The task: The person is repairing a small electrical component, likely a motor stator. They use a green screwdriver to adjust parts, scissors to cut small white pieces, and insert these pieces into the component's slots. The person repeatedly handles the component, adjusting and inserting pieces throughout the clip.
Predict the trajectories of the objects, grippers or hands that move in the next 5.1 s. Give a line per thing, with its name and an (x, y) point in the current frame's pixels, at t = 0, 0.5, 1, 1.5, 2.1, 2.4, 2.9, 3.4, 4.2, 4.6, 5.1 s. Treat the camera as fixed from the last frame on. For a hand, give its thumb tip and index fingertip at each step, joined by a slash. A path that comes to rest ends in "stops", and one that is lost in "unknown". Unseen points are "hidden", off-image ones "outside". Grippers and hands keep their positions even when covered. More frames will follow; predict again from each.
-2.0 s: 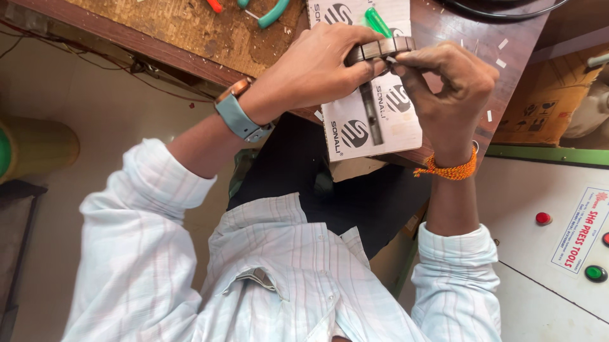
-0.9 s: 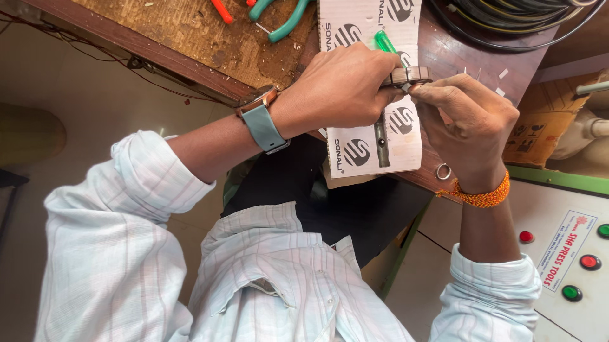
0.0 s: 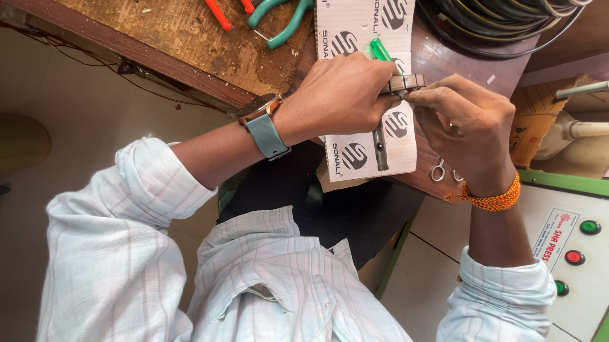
round metal motor stator with shaft: (402, 84) (402, 85) (403, 85) (401, 93) (405, 85) (407, 87) (407, 88) (410, 89) (412, 93) (415, 92) (420, 88)
left hand: (390, 101)/(377, 91) (391, 103)/(377, 93) (395, 100)/(381, 93) (385, 107)/(376, 99) (394, 101)/(377, 91) (396, 104)/(377, 92) (396, 104)/(378, 92) (396, 104)/(378, 94) (393, 105)/(381, 105) (394, 103)/(383, 101) (402, 103)/(384, 99)
right hand: (410, 97)/(415, 96) (413, 103)/(413, 97) (413, 96)/(421, 93) (408, 107)/(415, 108) (410, 102)/(416, 99) (412, 103)/(416, 99) (416, 103)/(416, 100) (420, 106)/(415, 98) (426, 107)/(418, 104) (427, 107)/(425, 101) (420, 103)/(424, 101)

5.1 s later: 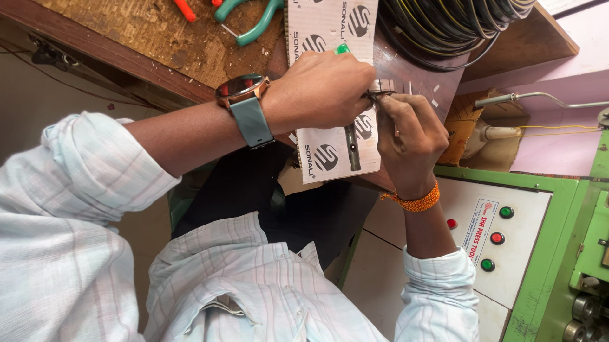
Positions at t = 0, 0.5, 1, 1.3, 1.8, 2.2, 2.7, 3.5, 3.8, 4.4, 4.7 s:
round metal motor stator with shaft: (381, 87) (343, 88) (365, 93) (370, 91) (373, 91) (369, 88) (360, 91) (369, 88) (359, 97) (346, 109) (350, 107)
left hand: (365, 101)/(348, 97) (333, 99)/(344, 88) (347, 104)/(337, 95) (349, 103)/(339, 96) (346, 102)/(338, 98) (341, 99)/(335, 98) (345, 101)/(338, 91) (344, 95)/(357, 82) (337, 95)/(357, 77) (335, 122)/(338, 86) (341, 120)/(339, 84)
right hand: (382, 102)/(385, 99) (355, 101)/(365, 96) (366, 105)/(374, 105) (370, 105)/(376, 103) (369, 105)/(375, 104) (365, 99)/(366, 97) (371, 110)/(365, 94) (362, 99)/(392, 68) (348, 105)/(370, 85) (339, 122)/(358, 99) (344, 120)/(360, 92)

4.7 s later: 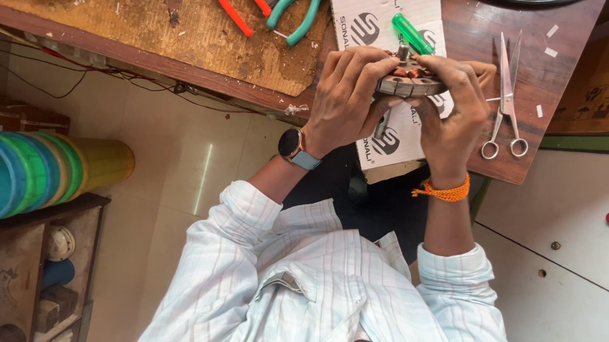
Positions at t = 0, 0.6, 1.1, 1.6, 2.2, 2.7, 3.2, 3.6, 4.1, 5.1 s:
round metal motor stator with shaft: (409, 83) (414, 81) (411, 75) (414, 75) (414, 69) (419, 60) (419, 54) (421, 58) (419, 57) (419, 62)
green-handled screwdriver: (413, 35) (413, 35) (413, 35) (413, 35) (413, 35) (413, 35) (427, 3) (569, 103) (505, 104) (483, 104)
left hand: (402, 99)/(393, 59) (407, 95)/(397, 62) (406, 92)/(399, 54) (410, 94)/(404, 61) (407, 87)/(406, 56) (398, 87)/(409, 48) (403, 80)/(417, 34) (402, 81)/(416, 43) (401, 81)/(417, 40) (409, 82)/(421, 38)
right hand: (401, 99)/(423, 63) (413, 89)/(428, 71) (419, 79)/(435, 68) (426, 91)/(448, 60) (446, 81)/(458, 50) (466, 46)/(457, 33) (437, 17)/outside (542, 103)/(581, 90) (480, 100)/(530, 95) (457, 95)/(482, 89)

